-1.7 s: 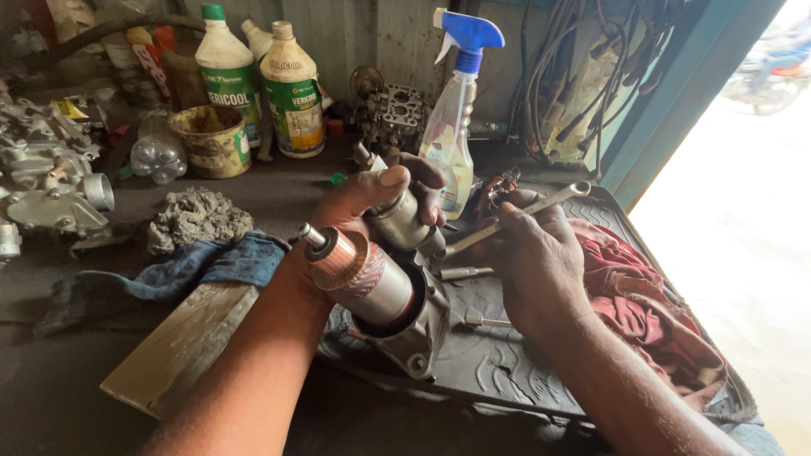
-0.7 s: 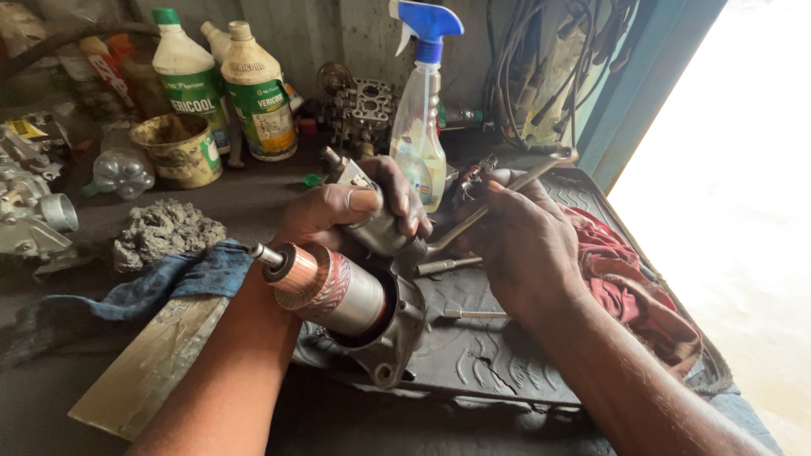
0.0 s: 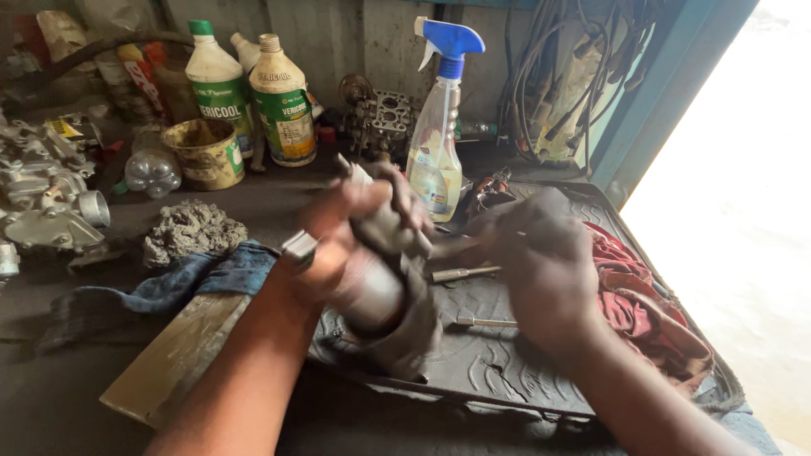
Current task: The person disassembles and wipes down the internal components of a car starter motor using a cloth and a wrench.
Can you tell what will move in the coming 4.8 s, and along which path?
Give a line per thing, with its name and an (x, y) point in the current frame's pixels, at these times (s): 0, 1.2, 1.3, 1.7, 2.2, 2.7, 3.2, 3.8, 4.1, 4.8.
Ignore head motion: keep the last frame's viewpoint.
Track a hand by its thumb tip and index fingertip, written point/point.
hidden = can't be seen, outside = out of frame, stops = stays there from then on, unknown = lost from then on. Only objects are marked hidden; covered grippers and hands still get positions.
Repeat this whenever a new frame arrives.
starter motor assembly with copper armature: (383, 281) (383, 302) (386, 304) (376, 284) (362, 283) (380, 283) (377, 286) (389, 281) (388, 280) (407, 270)
long metal ring wrench: (488, 232) (504, 225) (507, 225) (516, 228) (454, 290) (514, 224) (508, 219) (470, 242) (431, 251) (441, 251)
left hand: (365, 190)/(393, 199) (407, 243)/(427, 239) (414, 246)/(427, 246) (384, 201)/(407, 207) (357, 186)/(378, 200) (379, 189)/(401, 205) (385, 202)/(414, 214) (391, 181)/(392, 177) (389, 173)/(385, 176) (394, 157)/(397, 176)
right hand: (493, 230)/(513, 224) (512, 196)/(487, 199) (509, 197)/(487, 199) (523, 201)/(501, 212) (451, 266)/(424, 271) (523, 200)/(493, 201) (517, 198)/(479, 202) (455, 250)/(445, 270) (387, 362)/(415, 256) (408, 338)/(430, 239)

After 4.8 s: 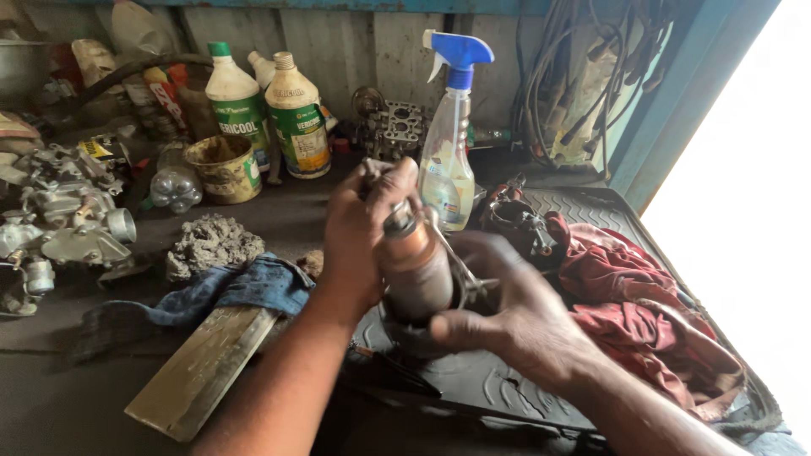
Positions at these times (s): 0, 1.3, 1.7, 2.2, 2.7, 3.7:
starter motor assembly with copper armature: (421, 276) (435, 253) (432, 253) (438, 256) stops
long metal ring wrench: (454, 256) (568, 223) (553, 243) (552, 275) (568, 294) (538, 289)
left hand: (404, 164)/(408, 183) (434, 201)/(428, 188) (415, 199)/(389, 185) (426, 194)/(389, 182) (428, 199)/(390, 185) (426, 203)/(389, 194)
right hand: (422, 344)/(443, 244) (601, 180)/(574, 188) (551, 236)/(552, 220) (612, 246)/(591, 262) (597, 276)/(560, 285) (536, 252)/(505, 262)

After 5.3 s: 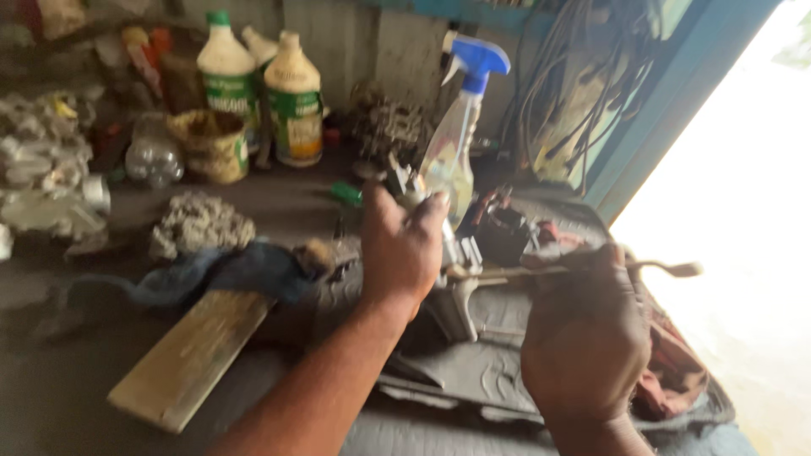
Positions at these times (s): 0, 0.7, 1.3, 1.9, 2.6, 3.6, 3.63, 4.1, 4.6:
starter motor assembly with copper armature: (449, 256) (446, 257) (469, 263) (501, 257) (479, 273) (477, 280) (476, 280) (477, 277) (470, 282)
long metal ring wrench: (570, 270) (564, 221) (543, 351) stops
left hand: (438, 196)/(407, 181) (450, 195)/(415, 181) (486, 243)/(472, 193) (496, 259)/(451, 184) (474, 223)/(467, 197) (472, 252)/(466, 219) (471, 252)/(464, 221) (465, 234)/(461, 209) (469, 243)/(465, 211)
right hand: (546, 275)/(543, 269) (551, 220)/(543, 216) (521, 248)/(507, 223) (518, 265)/(506, 225) (518, 266)/(494, 222) (508, 282)/(503, 214) (506, 284)/(504, 216) (505, 275)/(504, 205) (505, 285)/(498, 218)

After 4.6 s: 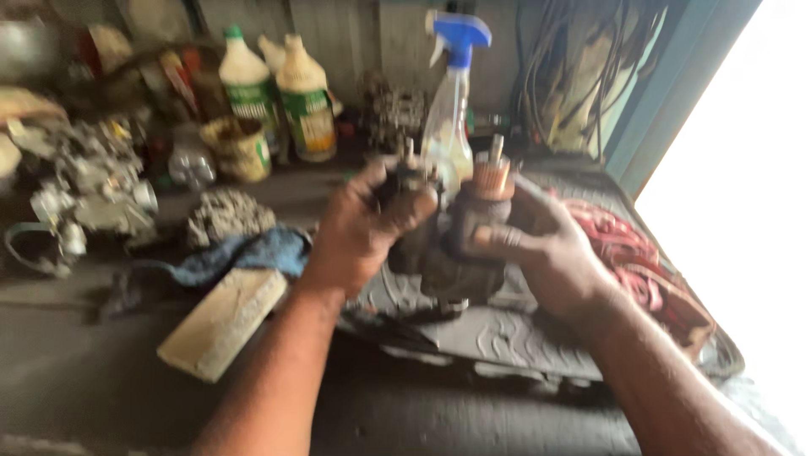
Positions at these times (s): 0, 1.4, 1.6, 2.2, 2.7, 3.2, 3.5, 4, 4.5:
starter motor assembly with copper armature: (444, 237) (450, 227) (448, 236) (452, 235) (446, 237) (464, 234) (475, 231) (506, 229) (506, 226)
left hand: (430, 198)/(433, 172) (433, 199)/(433, 173) (428, 203)/(430, 171) (438, 207)/(436, 175) (479, 196)/(452, 182) (475, 104)/(478, 107) (486, 99)/(493, 124) (522, 144)/(499, 140) (506, 150)/(495, 164)
right hand: (473, 236)/(474, 178) (465, 238)/(482, 173) (467, 235)/(478, 172) (473, 235)/(487, 168) (474, 221)/(460, 190) (479, 226)/(462, 196) (497, 217)/(484, 177) (532, 201)/(532, 154) (540, 196)/(527, 166)

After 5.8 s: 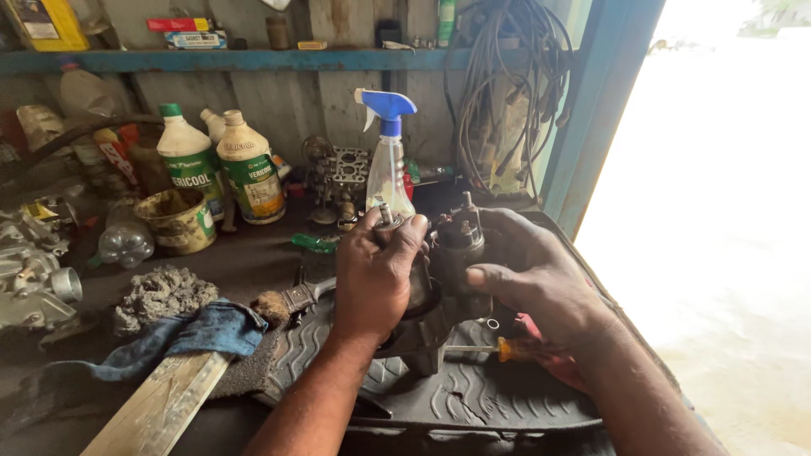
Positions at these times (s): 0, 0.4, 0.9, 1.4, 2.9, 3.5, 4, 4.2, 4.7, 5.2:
starter motor assembly with copper armature: (437, 285) (436, 286) (436, 288) (438, 291) (440, 291) (435, 290) (430, 291) (429, 294) (432, 292) (430, 300)
left hand: (418, 222)/(422, 227) (418, 221)/(420, 223) (417, 222)/(422, 225) (413, 223)/(420, 227) (418, 225)/(420, 231) (428, 230)/(425, 242) (408, 221)/(413, 224) (408, 223)/(413, 227) (411, 228)/(414, 232) (414, 232)/(409, 201)
right hand: (468, 272)/(459, 220) (459, 275)/(452, 229) (457, 279)/(452, 231) (457, 280)/(453, 238) (524, 207)/(474, 209) (458, 255)/(455, 230) (446, 267)/(443, 237) (453, 260)/(440, 235) (454, 257)/(444, 240) (455, 266)/(448, 242)

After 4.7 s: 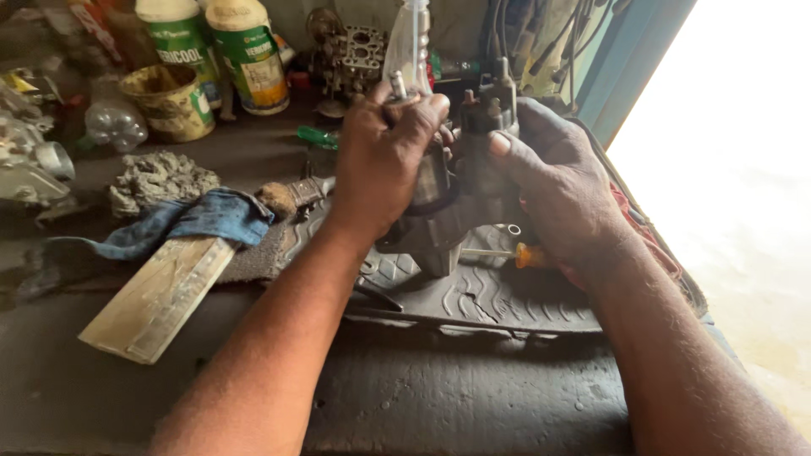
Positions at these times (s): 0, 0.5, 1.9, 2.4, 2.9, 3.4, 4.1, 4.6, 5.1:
starter motor assembly with copper armature: (454, 184) (454, 188) (437, 181) (434, 176) (423, 178) (417, 178) (424, 179) (429, 181) (422, 180)
long metal ring wrench: (508, 228) hidden (538, 124) (669, 183) (548, 299) (522, 314) (551, 295) (616, 234) (486, 323)
left hand: (435, 104)/(437, 113) (443, 99)/(440, 55) (453, 82)/(425, 70) (449, 79)/(415, 65) (432, 74)/(407, 73) (418, 73)/(396, 92) (426, 76)/(403, 87) (439, 82)/(413, 78) (423, 76)/(402, 90)
right hand: (487, 138)/(472, 123) (489, 147)/(477, 124) (555, 127)/(539, 107) (585, 180)/(559, 182) (474, 251)/(473, 249) (460, 260)/(466, 254) (476, 256)/(466, 250) (586, 200)/(522, 229) (430, 299)/(449, 268)

